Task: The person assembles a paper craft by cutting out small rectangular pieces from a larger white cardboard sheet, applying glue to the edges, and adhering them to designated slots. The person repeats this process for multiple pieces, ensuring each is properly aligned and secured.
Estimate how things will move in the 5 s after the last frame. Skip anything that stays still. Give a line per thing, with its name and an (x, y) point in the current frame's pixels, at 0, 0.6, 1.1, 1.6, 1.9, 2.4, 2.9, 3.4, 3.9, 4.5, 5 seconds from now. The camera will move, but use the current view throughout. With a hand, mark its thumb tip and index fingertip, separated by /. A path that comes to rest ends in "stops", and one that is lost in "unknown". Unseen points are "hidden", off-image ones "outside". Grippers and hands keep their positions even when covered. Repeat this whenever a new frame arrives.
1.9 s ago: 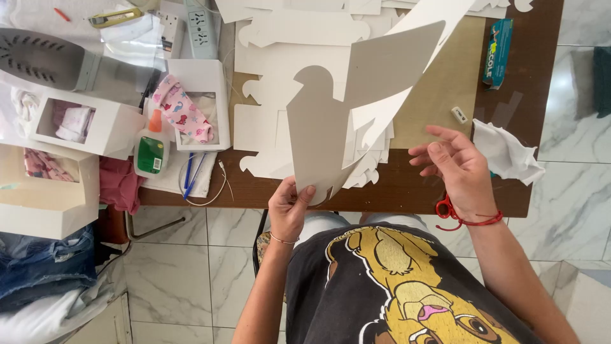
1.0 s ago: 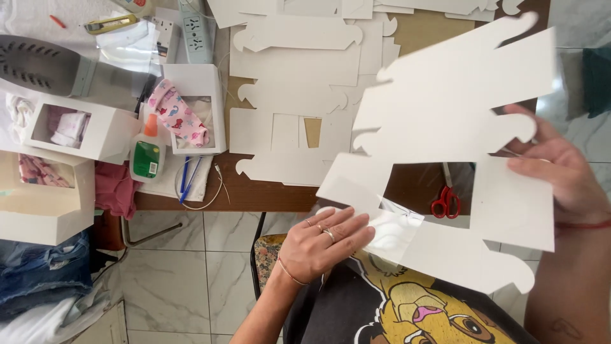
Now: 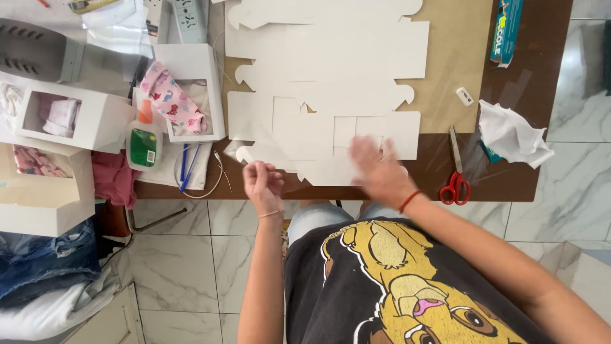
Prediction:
clear plastic sheet: (256, 145) (289, 132) (292, 129) (291, 124) (293, 124) (292, 122) (290, 120) (296, 120) (361, 130) (356, 127) (355, 129)
left hand: (257, 163)/(260, 163) (282, 142)/(291, 156) (289, 143)/(295, 154) (291, 143)/(295, 152) (289, 141)/(299, 152) (288, 140)/(300, 152) (287, 138)/(299, 152) (300, 139)/(303, 140) (338, 156)/(333, 152) (317, 152)/(325, 147) (322, 159)/(324, 148)
right hand: (350, 178)/(349, 149) (372, 121)/(366, 116) (326, 163)/(318, 155) (367, 150)/(391, 118) (396, 165)/(399, 145) (363, 201)/(360, 176) (355, 198)/(348, 174) (343, 188)/(337, 173) (391, 148)/(394, 142) (386, 141)/(387, 137) (384, 143)/(386, 138)

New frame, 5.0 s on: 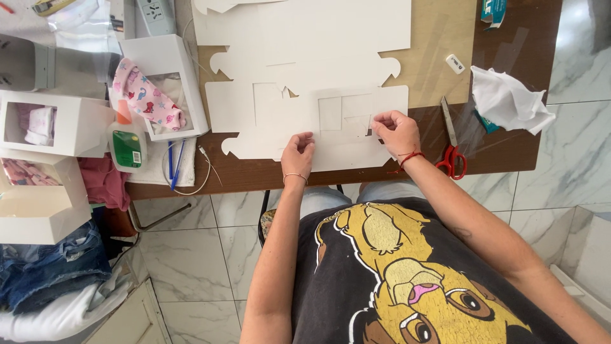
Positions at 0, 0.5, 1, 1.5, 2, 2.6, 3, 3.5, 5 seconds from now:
clear plastic sheet: (342, 113) (342, 112) (342, 112) (345, 113) (360, 110) (345, 106) (345, 110) (346, 93) (367, 75)
red-handled scissors: (452, 145) (452, 145) (452, 145) (452, 145) (452, 145) (452, 145) (452, 145) (452, 145) (445, 172)
left hand: (311, 147)/(312, 135) (311, 148)/(309, 135) (311, 150)/(310, 135) (330, 144)/(320, 132) (347, 145)/(349, 133) (321, 134)/(316, 127) (322, 139)/(311, 135) (330, 129)/(317, 115) (405, 120)/(370, 71)
right hand: (373, 125)/(375, 120) (373, 123)/(376, 118) (373, 122)/(376, 118) (385, 130)/(385, 124) (424, 128)/(418, 131) (376, 121)/(380, 115) (373, 119)/(377, 117) (381, 119)/(383, 117) (432, 229)/(411, 175)

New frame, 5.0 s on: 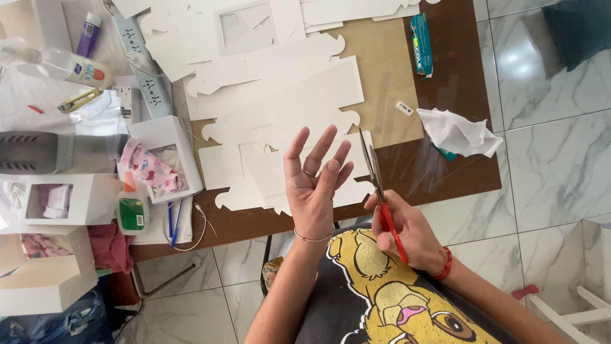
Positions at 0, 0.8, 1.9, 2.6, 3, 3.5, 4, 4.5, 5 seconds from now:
clear plastic sheet: (301, 134) (302, 135) (359, 143) (318, 110) (323, 113) (323, 115) (325, 116) (357, 136) (359, 134)
red-handled scissors: (382, 199) (382, 188) (412, 178) (410, 205) (398, 199) (395, 193) (396, 193) (406, 186) (406, 185)
left hand: (334, 162)/(304, 130) (340, 162)/(313, 130) (382, 184)/(366, 149) (317, 153)/(315, 139) (325, 157)/(320, 142) (327, 157)/(324, 142) (328, 155)/(324, 142) (350, 167)/(351, 153) (350, 165)/(353, 149)
right hand: (378, 248)/(365, 205) (365, 220)/(372, 201) (389, 196)/(390, 190) (408, 241)/(394, 220) (387, 230)/(385, 209) (385, 225)/(385, 202) (381, 221)/(386, 207) (386, 209)/(391, 200) (386, 207)/(390, 201)

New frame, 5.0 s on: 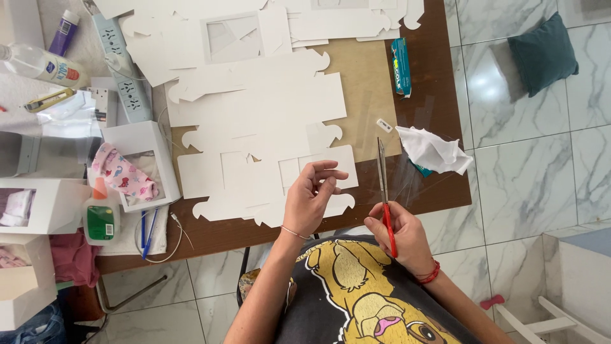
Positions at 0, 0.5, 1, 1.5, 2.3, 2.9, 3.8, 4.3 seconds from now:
clear plastic sheet: (342, 148) (343, 148) (364, 159) (347, 158) (303, 173) stops
red-handled scissors: (386, 200) (387, 199) (396, 187) (383, 184) stops
left hand: (333, 178)/(336, 163) (336, 179)/(338, 164) (350, 192)/(353, 177) (339, 186)/(339, 174) (314, 191)/(309, 188) (274, 195)/(268, 186) stops
right hand: (366, 220)/(370, 215) (369, 217)/(371, 214) (375, 203)/(378, 202) (372, 195)/(377, 195) (324, 179)/(329, 168) (325, 172)/(329, 163) stops

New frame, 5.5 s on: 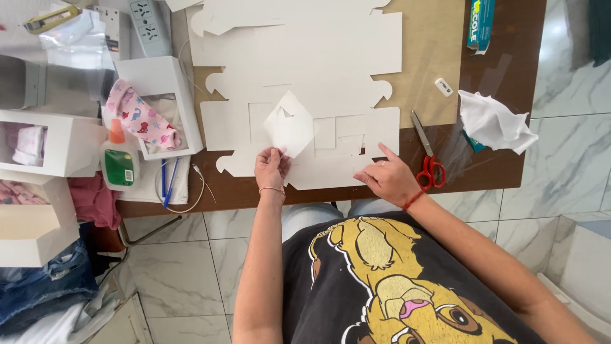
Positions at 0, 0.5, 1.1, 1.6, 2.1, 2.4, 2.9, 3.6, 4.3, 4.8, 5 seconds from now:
clear plastic sheet: (288, 125) (282, 133) (281, 127) (261, 145) (257, 149) (260, 145) stops
crumpled white cloth: (495, 122) (491, 117) (509, 87) stops
small teal glue tube: (475, 142) (473, 138) (472, 133) (404, 135) (380, 122) (379, 121) (377, 149) (375, 160) (323, 163) (370, 159) (379, 158)
left hand: (273, 150)/(271, 150) (276, 151)/(273, 152) (266, 154)/(269, 154) (265, 165)/(270, 168) stops
right hand: (354, 174)/(371, 180) (472, 131)/(517, 98) (461, 141)/(477, 133) (393, 135)/(397, 129) (378, 125)/(380, 119) (378, 126)/(380, 119) (377, 152)/(378, 148) (374, 163)/(376, 158) (323, 167)/(326, 162) (370, 161)/(369, 157) (378, 161)/(379, 156)

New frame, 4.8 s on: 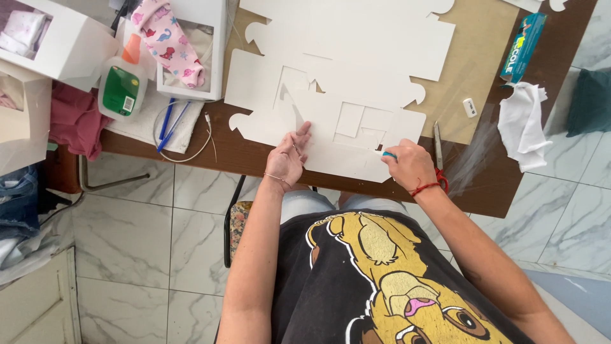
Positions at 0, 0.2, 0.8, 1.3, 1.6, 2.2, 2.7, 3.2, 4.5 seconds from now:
clear plastic sheet: (289, 110) (289, 110) (289, 108) (288, 109) (288, 107) (289, 108) (292, 107) (324, 105) (363, 122)
small teal glue tube: (389, 155) (397, 156) (340, 135) (344, 121) (347, 109) (373, 101) (411, 113) (484, 147) (488, 153)
left hand: (289, 132)/(294, 140) (289, 132)/(294, 141) (288, 132)/(293, 141) (287, 131)/(293, 138) (288, 131)/(293, 138) (288, 131)/(293, 140) (289, 131)/(295, 141) (333, 130)/(336, 138) (340, 126)/(325, 121)
right hand: (386, 158)/(385, 155) (394, 160)/(395, 156) (340, 139)/(341, 136) (342, 128)/(346, 128) (344, 116)/(348, 113) (369, 107)/(371, 103) (407, 116)/(407, 112) (480, 148)/(487, 141) (391, 124)/(398, 123)

